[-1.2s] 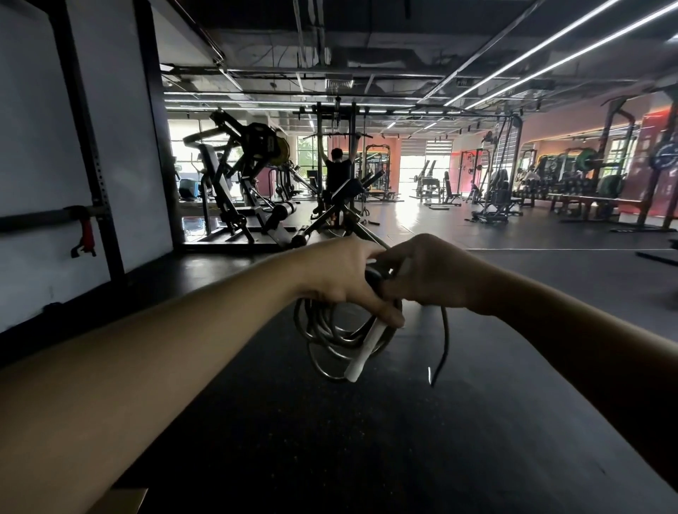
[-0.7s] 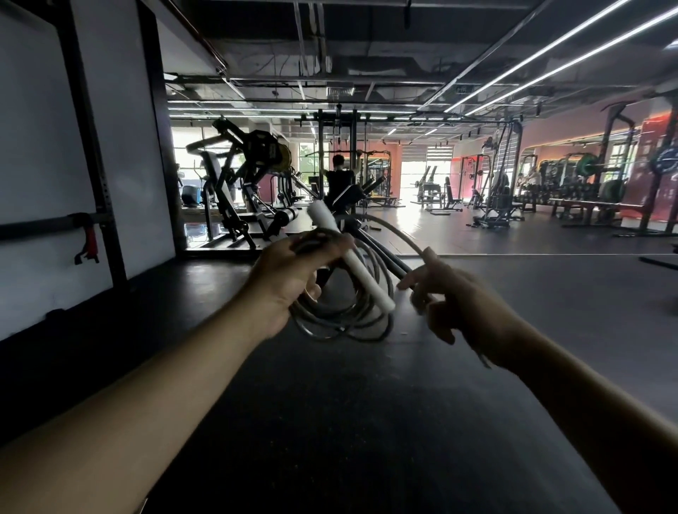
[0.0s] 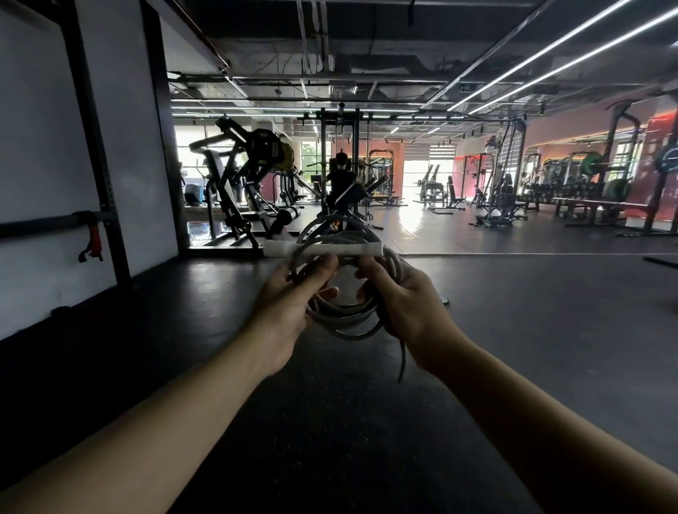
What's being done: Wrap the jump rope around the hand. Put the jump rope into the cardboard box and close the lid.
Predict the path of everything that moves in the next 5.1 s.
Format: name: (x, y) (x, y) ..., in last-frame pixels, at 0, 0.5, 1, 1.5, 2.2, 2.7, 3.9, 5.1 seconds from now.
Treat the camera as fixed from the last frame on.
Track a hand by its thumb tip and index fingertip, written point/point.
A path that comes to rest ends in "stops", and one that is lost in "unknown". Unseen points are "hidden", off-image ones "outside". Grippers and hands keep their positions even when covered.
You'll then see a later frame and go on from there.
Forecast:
coiled jump rope with white handle: (344, 284) (360, 308) (342, 265) (346, 250) (359, 317) (340, 345) (174, 410) outside
left hand: (338, 262)/(327, 256) (367, 297)/(365, 284) (337, 243)/(331, 260) (333, 236)/(357, 252) (392, 327)/(387, 217) (393, 359)/(392, 262) (162, 375)/(162, 371) outside
right hand: (368, 261)/(358, 278) (362, 275)/(366, 294) (431, 240)/(421, 264) (364, 265)/(357, 269) (382, 307)/(390, 305) (364, 308)/(368, 306) (188, 347)/(179, 359) outside

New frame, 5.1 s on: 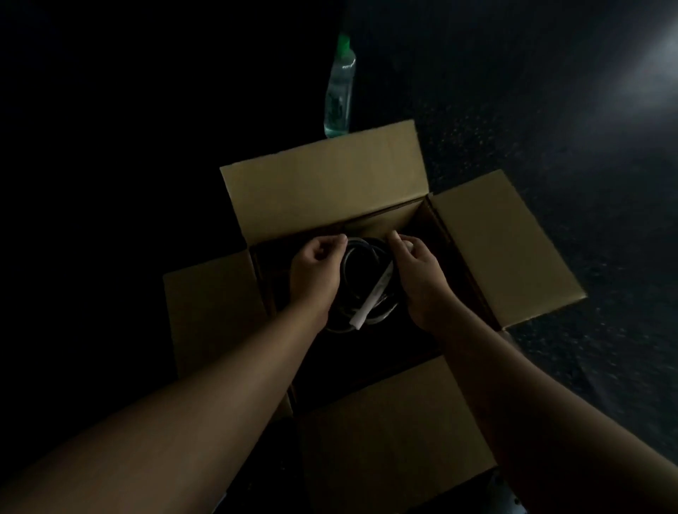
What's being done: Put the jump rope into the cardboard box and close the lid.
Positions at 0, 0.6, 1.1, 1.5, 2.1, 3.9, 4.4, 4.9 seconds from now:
coiled jump rope with white handle: (362, 284) (352, 310) (367, 316) (367, 316) (367, 316) hidden hidden hidden
brown cardboard box: (366, 307) (366, 307) (366, 307) (380, 309) (393, 326) (362, 298) (375, 300) (362, 292)
left hand: (343, 237)/(343, 244) (347, 268)/(338, 268) (303, 232)/(294, 230) (253, 267)/(173, 279) (340, 259)/(279, 246) (361, 180)/(344, 142) (361, 257)/(353, 258) (353, 287)/(348, 252)
right hand: (387, 233)/(384, 244) (364, 273)/(368, 269) (396, 235)/(401, 249) (474, 236)/(506, 215) (428, 258)/(511, 206) unknown

